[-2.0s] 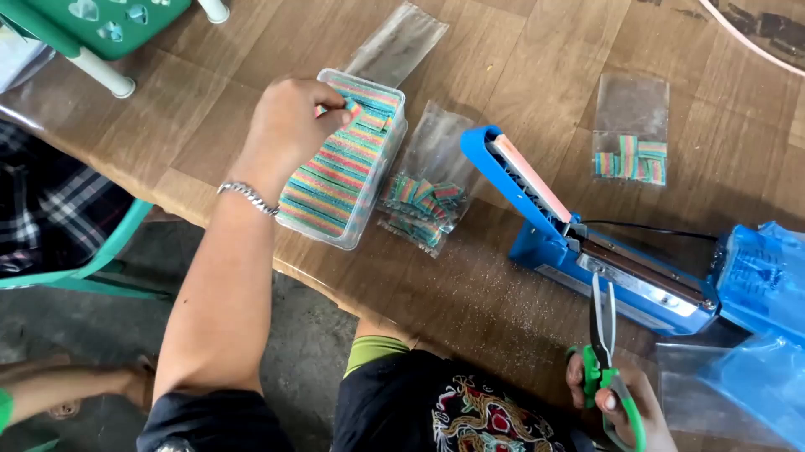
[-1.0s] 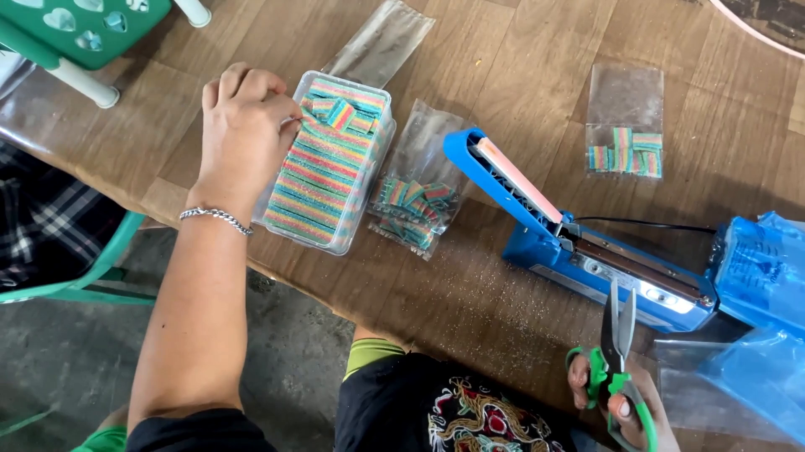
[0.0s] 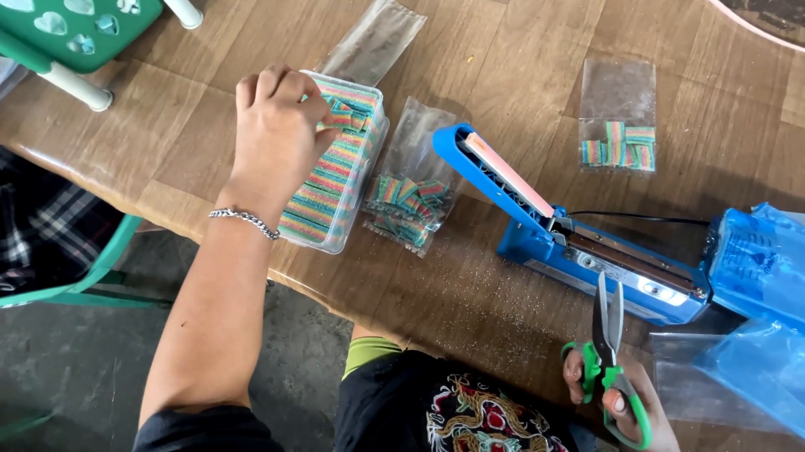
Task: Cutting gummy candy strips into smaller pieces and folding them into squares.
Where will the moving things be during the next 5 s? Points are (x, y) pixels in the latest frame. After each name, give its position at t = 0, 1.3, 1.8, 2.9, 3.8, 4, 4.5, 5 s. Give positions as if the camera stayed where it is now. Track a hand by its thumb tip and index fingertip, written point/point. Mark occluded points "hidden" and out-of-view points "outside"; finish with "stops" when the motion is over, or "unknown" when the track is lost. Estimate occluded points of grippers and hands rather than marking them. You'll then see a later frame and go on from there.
green-handled scissors: (608, 362) (611, 365) (612, 365) (607, 365) (603, 364) (607, 365) (603, 368) (595, 375)
short rainbow gummy piece: hidden hidden hidden hidden (309, 117) (312, 117) (323, 117) (337, 117)
left hand: (333, 134)/(323, 124) (268, 91)/(273, 88) (265, 138)/(276, 138) (257, 140)/(266, 147) (306, 107)/(308, 106) (323, 105)/(331, 114) (336, 110)/(336, 116) (319, 108)/(324, 105)
right hand: (610, 392)/(570, 378) (612, 392)/(571, 383) (616, 396)/(572, 384) (611, 395)/(570, 383) (610, 391)/(570, 384) (609, 388)/(574, 387) (610, 394)/(573, 389) (599, 406)/(566, 381)

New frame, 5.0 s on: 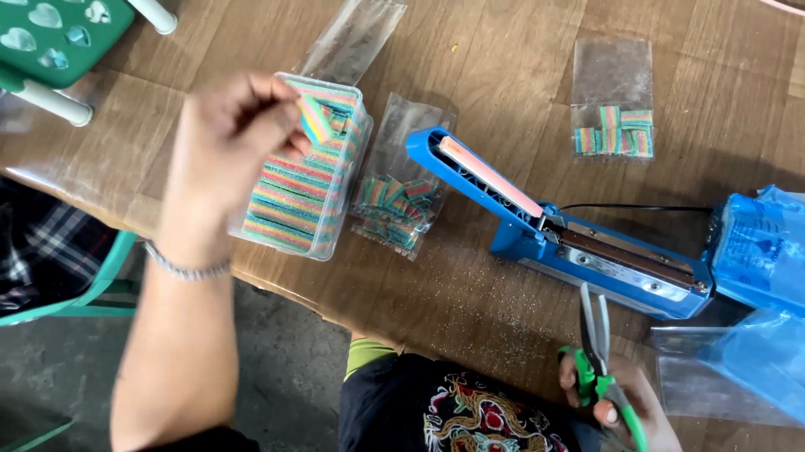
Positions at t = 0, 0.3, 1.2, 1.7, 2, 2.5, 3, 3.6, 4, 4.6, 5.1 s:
green-handled scissors: (597, 372) (517, 364) (479, 281) (450, 332) (453, 328) (458, 326) (461, 326) (462, 320) (466, 319) (492, 302) (492, 311)
short rainbow gummy piece: (313, 119) (412, 246) (387, 283) (386, 269) (397, 273) (407, 277) (415, 278) (418, 275) (414, 274) (337, 167) hidden
tiny rainbow gummy sliver: hidden hidden hidden hidden hidden hidden hidden hidden (442, 260) (471, 249) (469, 263)
left hand: (294, 111)/(299, 108) (391, 255)/(394, 241) (380, 299)/(372, 287) (374, 283)/(377, 280) (387, 288)/(390, 284) (401, 291)/(401, 288) (409, 292)/(411, 289) (411, 288)/(416, 283) (409, 285)/(413, 285) (328, 175)/(337, 164) (304, 103)/(318, 116)
right hand: (602, 404)/(568, 377) (495, 405)/(515, 395) (442, 320)/(454, 309) (427, 376)/(444, 342) (428, 373)/(456, 341) (435, 367)/(463, 340) (441, 369)/(465, 341) (442, 355)/(465, 344) (445, 349)/(469, 349) (476, 328)/(496, 333) (475, 341)/(497, 338)

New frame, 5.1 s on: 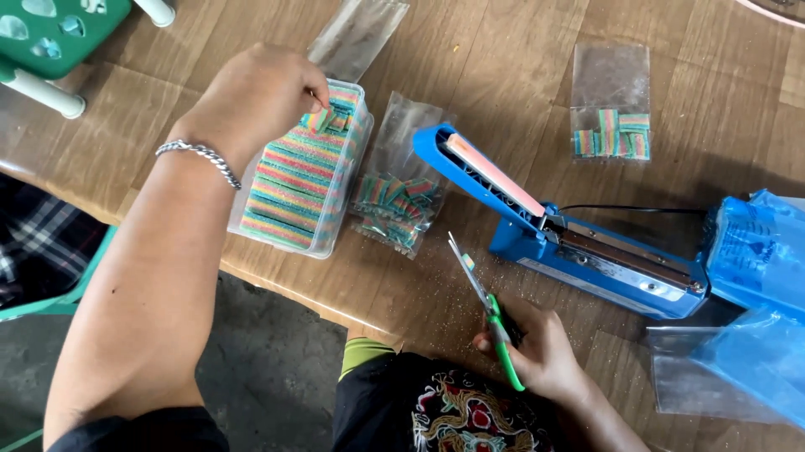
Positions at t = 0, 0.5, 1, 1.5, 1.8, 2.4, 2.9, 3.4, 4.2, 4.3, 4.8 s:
green-handled scissors: (491, 309) (492, 309) (494, 306) (499, 297) (491, 297) (484, 300) (504, 285) (509, 278) stops
long rainbow gummy strip: hidden hidden hidden hidden hidden hidden hidden (272, 231) (282, 223) (274, 218) (466, 295)
tiny rainbow gummy sliver: (468, 261) (471, 263) (474, 258) hidden hidden hidden (442, 299) stops
left hand: (305, 98)/(319, 112) (330, 126)/(321, 85) (321, 131)/(306, 107) (290, 113)/(275, 85) (292, 153)/(285, 121) (419, 277)/(422, 228) (377, 283)/(372, 265) (231, 232)/(218, 222) (234, 210)/(233, 217) (228, 202)/(222, 206) (432, 353)/(440, 353)
right hand: (474, 339)/(495, 336) (475, 341)/(494, 334) (476, 336)/(495, 330) (504, 332)/(486, 342) (516, 312)/(473, 358) (481, 333)/(499, 315) (511, 325)/(534, 296) (514, 320)/(536, 296) (532, 329)/(547, 294) (527, 332)/(538, 296) (481, 300)/(440, 287)

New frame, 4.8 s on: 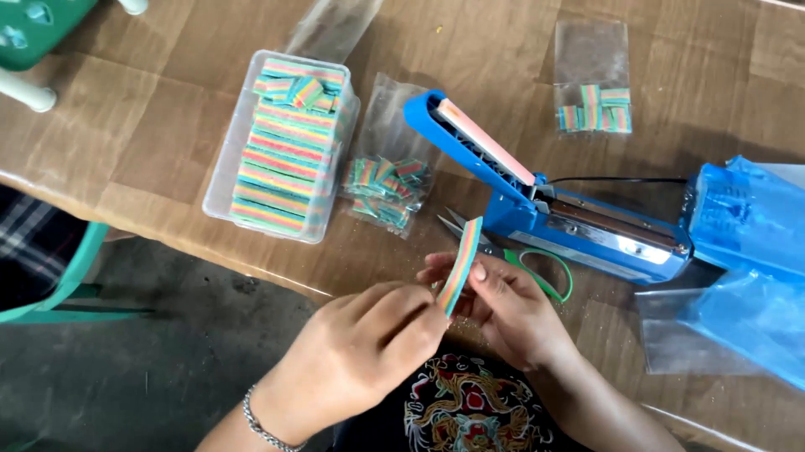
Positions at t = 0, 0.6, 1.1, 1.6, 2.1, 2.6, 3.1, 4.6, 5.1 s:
long rainbow gummy strip: (460, 265) (477, 263) (472, 271) (469, 277) (456, 284) (463, 294) (455, 283) (481, 293) (464, 307)
left hand: (430, 317)/(438, 314) (455, 309)/(470, 290) (460, 302)/(472, 278) (464, 304)/(451, 241) (457, 299)/(454, 284) (463, 305)/(457, 288) (455, 299)/(445, 282) (465, 308)/(465, 272) (463, 321)/(456, 298)
right hand: (475, 269)/(434, 262) (479, 287)/(449, 282) (469, 306)/(459, 304) (470, 306)/(473, 318) (466, 317)/(456, 303) (472, 307)/(460, 299) (470, 297)/(459, 290) (482, 306)/(474, 270) (482, 318)/(483, 297)

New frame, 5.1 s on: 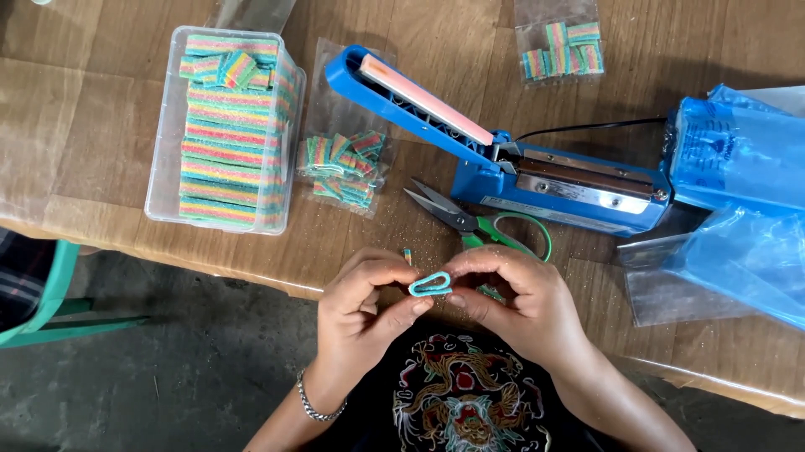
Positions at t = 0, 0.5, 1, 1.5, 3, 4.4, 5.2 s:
left hand: (426, 302)/(416, 278) (430, 297)/(413, 279) (437, 317)/(426, 272) (432, 304)/(427, 289) (432, 300)/(421, 288) (433, 304)/(419, 282) (426, 302)/(423, 279)
right hand: (448, 294)/(448, 272) (438, 306)/(449, 278) (447, 295)/(453, 285) (461, 312)/(424, 280) (443, 298)/(451, 277) (447, 299)/(444, 279) (441, 312)/(436, 276)

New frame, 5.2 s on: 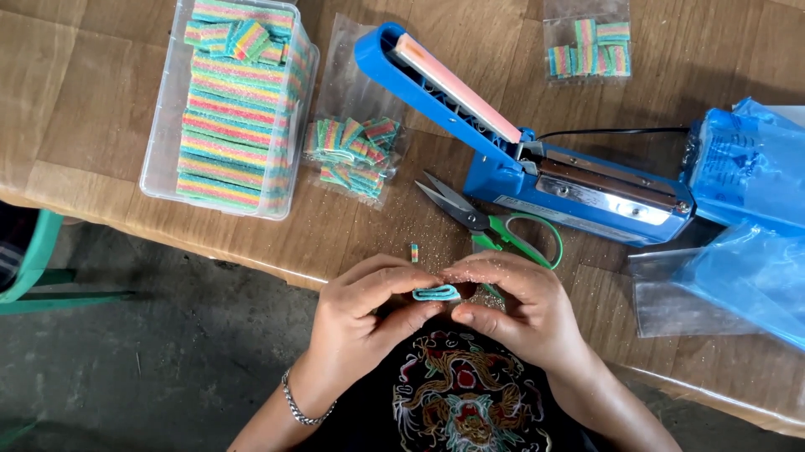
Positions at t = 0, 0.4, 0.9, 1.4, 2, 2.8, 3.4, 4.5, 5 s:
long rainbow gummy strip: (435, 293) (437, 297) (414, 294) (440, 286) (457, 291) (451, 289) (446, 287) (460, 280) (456, 281)
left hand: (438, 303)/(437, 280) (435, 304)/(437, 280) (409, 310)/(410, 275) (447, 291)/(440, 276) (451, 307)/(444, 266) (441, 298)/(440, 271) (437, 301)/(441, 273) (439, 304)/(443, 293) (418, 308)/(421, 302)
right hand: (452, 314)/(449, 276) (453, 307)/(455, 290) (453, 309)/(455, 291) (458, 302)/(461, 274) (472, 295)/(477, 278) (467, 296)/(465, 276) (475, 313)/(466, 272) (482, 265)/(461, 260) (487, 284)/(471, 265)

